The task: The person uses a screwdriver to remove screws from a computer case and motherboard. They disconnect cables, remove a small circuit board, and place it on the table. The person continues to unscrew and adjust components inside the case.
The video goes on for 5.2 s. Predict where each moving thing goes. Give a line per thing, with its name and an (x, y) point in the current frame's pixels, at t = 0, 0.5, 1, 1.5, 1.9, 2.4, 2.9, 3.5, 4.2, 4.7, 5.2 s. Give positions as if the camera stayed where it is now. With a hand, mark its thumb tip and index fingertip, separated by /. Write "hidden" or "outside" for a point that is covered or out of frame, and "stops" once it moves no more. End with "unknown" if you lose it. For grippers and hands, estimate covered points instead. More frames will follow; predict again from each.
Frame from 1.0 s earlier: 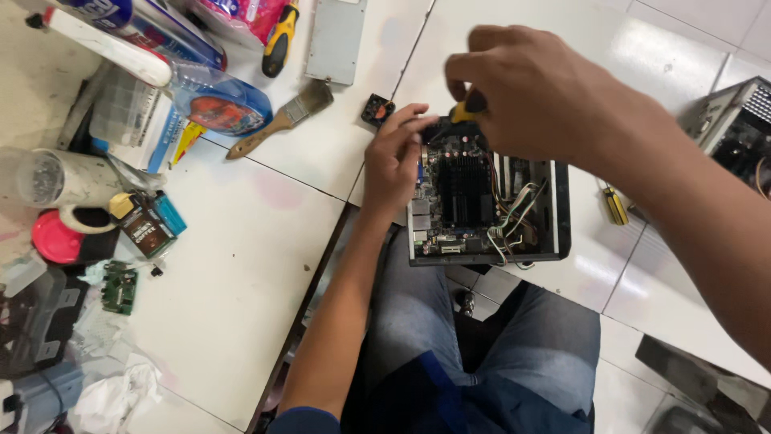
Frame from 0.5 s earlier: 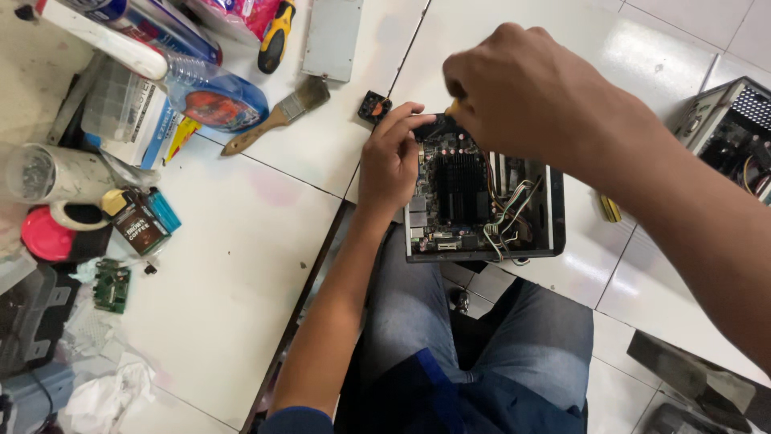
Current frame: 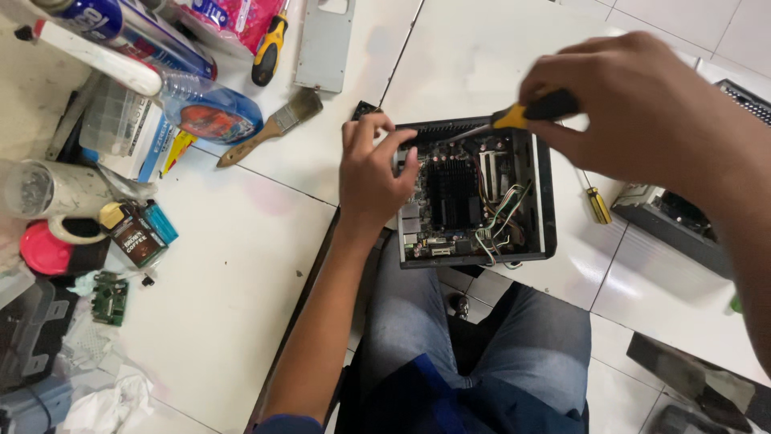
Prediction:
long screwdriver with yellow and black handle: (512, 117) (596, 121) (615, 137) (578, 132) (559, 136) (562, 137) (614, 145) (543, 104) (548, 112) (582, 119) (552, 120)
left hand: (412, 150)/(412, 133) (483, 145)/(482, 129) (453, 113)/(451, 91) (457, 230)/(479, 148) (463, 219)/(464, 160) (443, 235)/(466, 168) (447, 227)/(470, 168) (444, 222)/(470, 167) (438, 244)/(466, 168) (478, 161)/(483, 146) (466, 166)/(475, 129)
right hand: (531, 128)/(525, 108) (627, 130)/(634, 104) (630, 144)/(641, 133) (586, 139)/(597, 134) (574, 144)/(579, 135) (577, 148)/(583, 128) (660, 141)/(647, 136) (581, 106)/(564, 105) (558, 113)/(573, 106) (581, 120)/(595, 104) (553, 128)/(570, 113)

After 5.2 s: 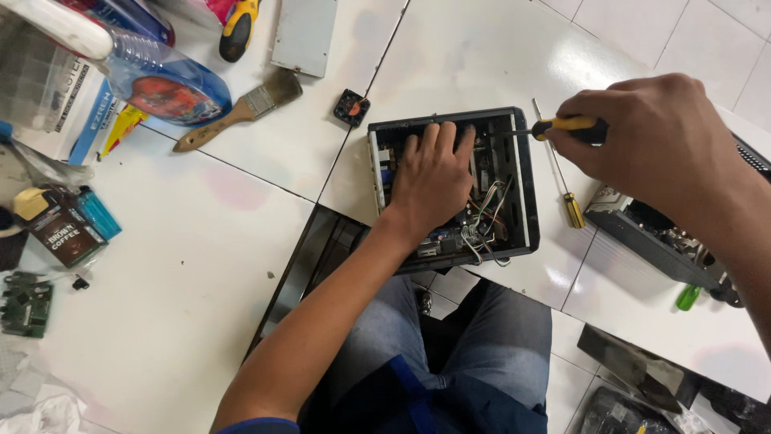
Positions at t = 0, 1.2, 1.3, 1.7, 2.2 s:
long screwdriver with yellow and black handle: (549, 128) (542, 107) (549, 103) (550, 111) (547, 101)
left hand: (456, 167)/(468, 130) (518, 85)/(545, 47) (527, 110)/(554, 104) (523, 125)/(547, 98) (531, 119)/(549, 87)
right hand: (551, 136)/(567, 122) (539, 105)/(566, 99) (549, 98)/(572, 93) (561, 113)/(583, 109) (574, 69)/(586, 68)

